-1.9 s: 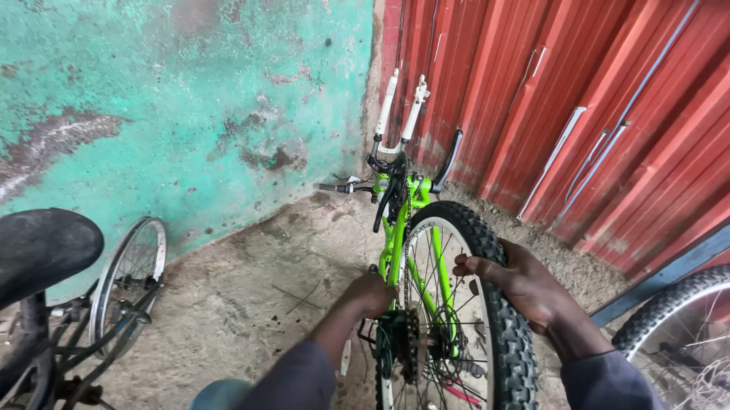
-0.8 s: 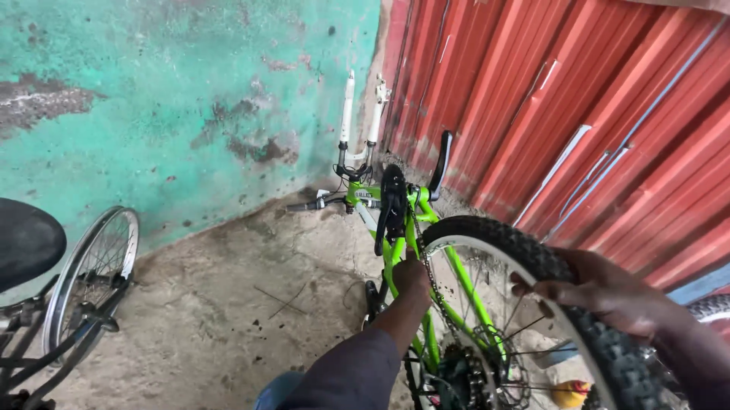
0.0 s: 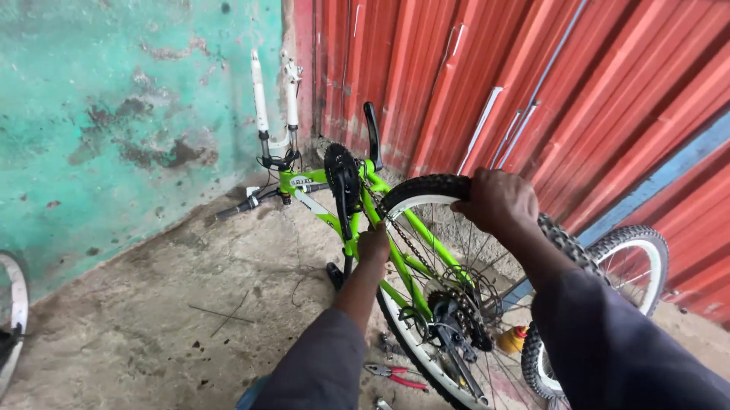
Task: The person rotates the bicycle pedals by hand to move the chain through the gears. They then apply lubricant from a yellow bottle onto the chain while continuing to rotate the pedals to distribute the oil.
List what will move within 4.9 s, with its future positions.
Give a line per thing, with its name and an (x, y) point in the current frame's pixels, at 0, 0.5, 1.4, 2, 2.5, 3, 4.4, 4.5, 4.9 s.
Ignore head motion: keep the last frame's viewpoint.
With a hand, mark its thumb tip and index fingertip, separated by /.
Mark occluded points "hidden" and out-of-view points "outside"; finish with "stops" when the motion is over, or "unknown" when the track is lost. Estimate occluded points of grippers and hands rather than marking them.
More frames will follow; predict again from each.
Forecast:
green bicycle: (382, 222) (376, 232) (387, 211) (386, 202) (391, 225) (396, 245) (349, 225) (345, 230) (341, 216)
left hand: (381, 225)/(385, 240) (298, 248)/(292, 251) (331, 223)/(330, 221) (363, 201)/(359, 195) (374, 229)/(363, 219) (387, 252)/(380, 246) (340, 228)/(337, 235) (335, 229)/(333, 235) (279, 216)/(306, 229)
right hand: (454, 209)/(480, 192) (469, 210)/(492, 195) (494, 206)/(525, 201) (497, 213)/(533, 208) (509, 239)/(536, 236) (508, 251)/(526, 234) (425, 190)/(435, 181) (397, 213)/(399, 208) (358, 249)/(376, 244)

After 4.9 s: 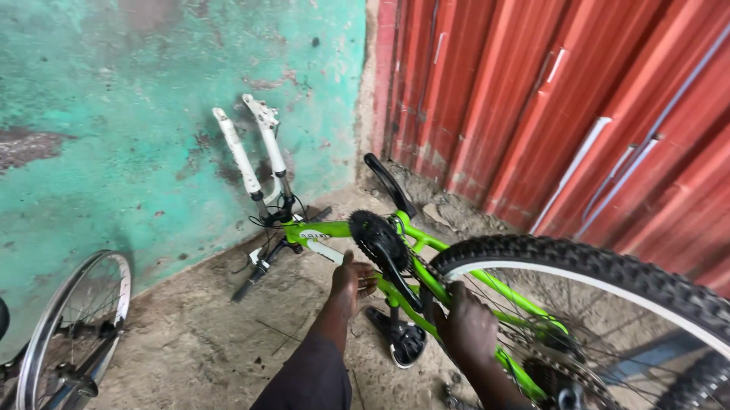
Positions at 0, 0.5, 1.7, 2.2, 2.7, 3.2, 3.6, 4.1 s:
green bicycle: (415, 264) (414, 270) (414, 278) (408, 282) (401, 301) (389, 298) stops
bicycle chain: (525, 339) (525, 339) (525, 339) (525, 339) (528, 349) (531, 328) (511, 303) (485, 299)
left hand: (348, 252)/(373, 268) (337, 235)/(351, 242) (352, 257)/(358, 272) (348, 257)/(347, 270) (304, 241)/(307, 243) (399, 268)/(405, 264) (367, 237)/(368, 241) (315, 246)/(318, 247)
right hand: (431, 302)/(452, 298) (426, 300)/(445, 304) (445, 304)/(458, 294) (441, 304)/(458, 296) (435, 300)/(443, 304) (432, 274)/(447, 288) (394, 255)/(402, 258) (381, 257)/(383, 257)

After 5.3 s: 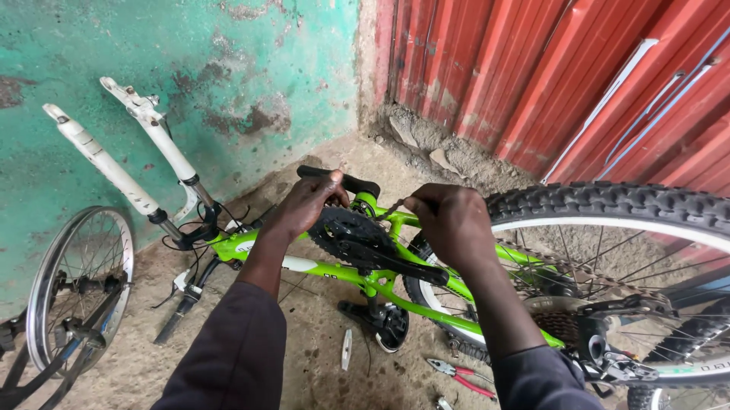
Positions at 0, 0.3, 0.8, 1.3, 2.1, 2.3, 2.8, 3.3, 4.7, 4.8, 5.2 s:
green bicycle: (397, 253) (397, 253) (397, 253) (397, 253) (397, 253) (397, 253) (402, 257) (412, 265) (406, 261) (407, 259) (401, 256)
bicycle chain: (525, 253) (509, 247) (486, 251) (491, 252) (500, 262) (509, 263) (548, 269) (503, 259) (489, 258) (483, 256) (481, 275)
left hand: (343, 172)/(351, 201) (320, 176)/(331, 182) (300, 175)/(311, 194) (311, 163)/(322, 192) (341, 190)/(343, 206) (355, 205)/(344, 213) (332, 200)/(332, 215) (335, 203)/(329, 220) (387, 235)/(370, 220) (388, 235)/(372, 219) (299, 195)/(316, 222)
right hand: (409, 203)/(409, 206) (404, 186)/(402, 194) (375, 204)/(376, 208) (387, 203)/(384, 208) (386, 218)/(401, 247) (391, 220)/(402, 237) (417, 263)/(449, 295) (371, 328)/(405, 275) (343, 323)/(377, 279) (339, 326)/(375, 281) (337, 331)/(361, 300)

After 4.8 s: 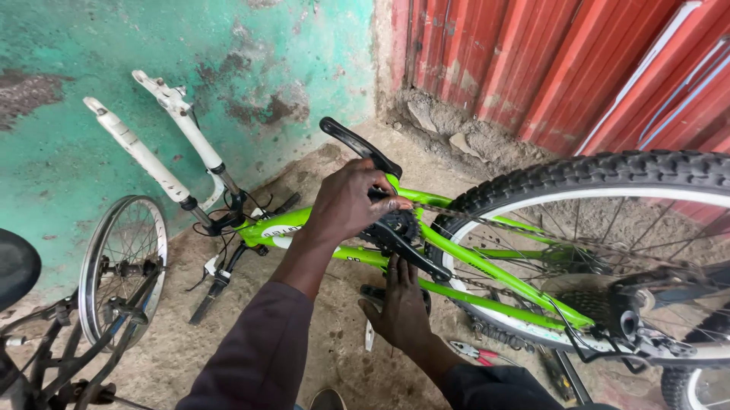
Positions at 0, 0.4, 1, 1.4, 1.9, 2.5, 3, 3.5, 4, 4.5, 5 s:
green bicycle: (425, 235) (418, 232) (409, 229) (413, 230) (411, 228) (408, 226) (419, 230) (421, 226) (425, 222) stops
bicycle chain: (502, 227) (500, 245) (536, 258) (551, 266) (553, 259) (528, 236) (513, 253) (532, 257) (524, 257) (533, 249) (527, 241)
left hand: (406, 208)/(389, 193) (318, 172)/(335, 198) (307, 191)/(348, 202) (309, 218)/(324, 211) (309, 204)/(352, 189) (309, 217)/(353, 198) (322, 225)/(351, 205) (332, 207)/(357, 197) (333, 206)/(354, 203) (343, 197)/(365, 192) (351, 203)/(373, 201)
right hand: (360, 299)/(394, 257) (357, 304)/(381, 276) (425, 232)/(439, 224) (447, 227)/(451, 224) (446, 211)/(448, 215) (412, 194)/(413, 198) (424, 309)/(430, 308) (415, 287)/(423, 266) (415, 265)/(417, 240) (398, 271)/(400, 257) (385, 274)/(394, 247)

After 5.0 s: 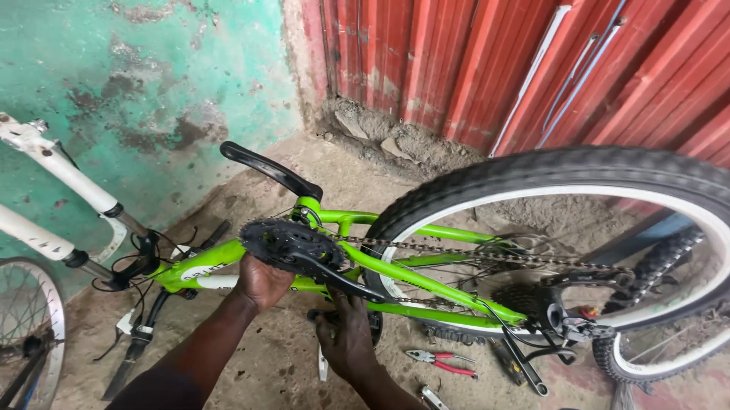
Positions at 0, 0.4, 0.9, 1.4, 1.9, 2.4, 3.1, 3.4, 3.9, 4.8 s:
green bicycle: (348, 252) (351, 253) (358, 256) (355, 253) (354, 254) (356, 257) (359, 257) (360, 261) stops
bicycle chain: (462, 253) (459, 252) (455, 258) (462, 261) (460, 261) (456, 259) (451, 263) (445, 266) (443, 274) (435, 265)
left hand: (276, 239)/(299, 233) (270, 244)/(292, 236) (261, 233)/(287, 228) (263, 235)/(284, 238) (269, 240)/(285, 248) (259, 232)/(272, 242) (251, 223)/(261, 232) (242, 219)/(261, 220) (252, 213)/(276, 240) (295, 200)/(278, 233)
right hand: (320, 316)/(327, 283) (313, 315)/(326, 285) (318, 319)/(331, 292) (321, 330)/(336, 288) (317, 331)/(320, 302) (304, 328)/(306, 325) (321, 310)/(328, 319) (294, 309)/(311, 317) (271, 371)/(292, 380) (378, 165)/(380, 176)

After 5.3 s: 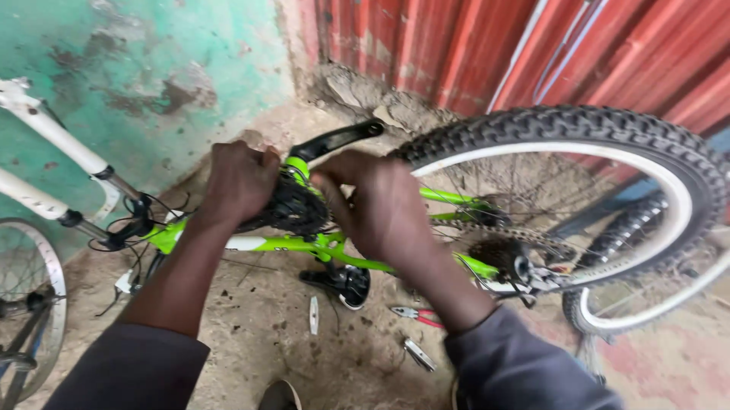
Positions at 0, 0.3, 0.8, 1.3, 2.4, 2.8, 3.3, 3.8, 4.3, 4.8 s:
green bicycle: (333, 233) (338, 224) (332, 221) (328, 216) (316, 220) (332, 218) (327, 211) (327, 212) (330, 213) (335, 216)
bicycle chain: (468, 227) (452, 225) (439, 228) (435, 198) (403, 199) (415, 202) (422, 193) (436, 204) (388, 199) (410, 210)
left hand: (275, 155)/(264, 181) (241, 167)/(249, 181) (278, 130)/(297, 169) (295, 136)/(299, 172) (223, 188)/(243, 197) (220, 192)/(242, 200) (203, 173)/(235, 189) (233, 212)/(256, 220) (346, 220)/(355, 236) (359, 212)/(378, 243)
right hand: (313, 178)/(314, 179) (354, 215)/(349, 201) (343, 205)/(342, 199) (310, 175)/(312, 171) (252, 178)/(259, 179) (260, 160)/(263, 174) (271, 164)/(284, 177) (290, 171)/(297, 167) (351, 180)/(356, 172) (356, 172)/(354, 164)

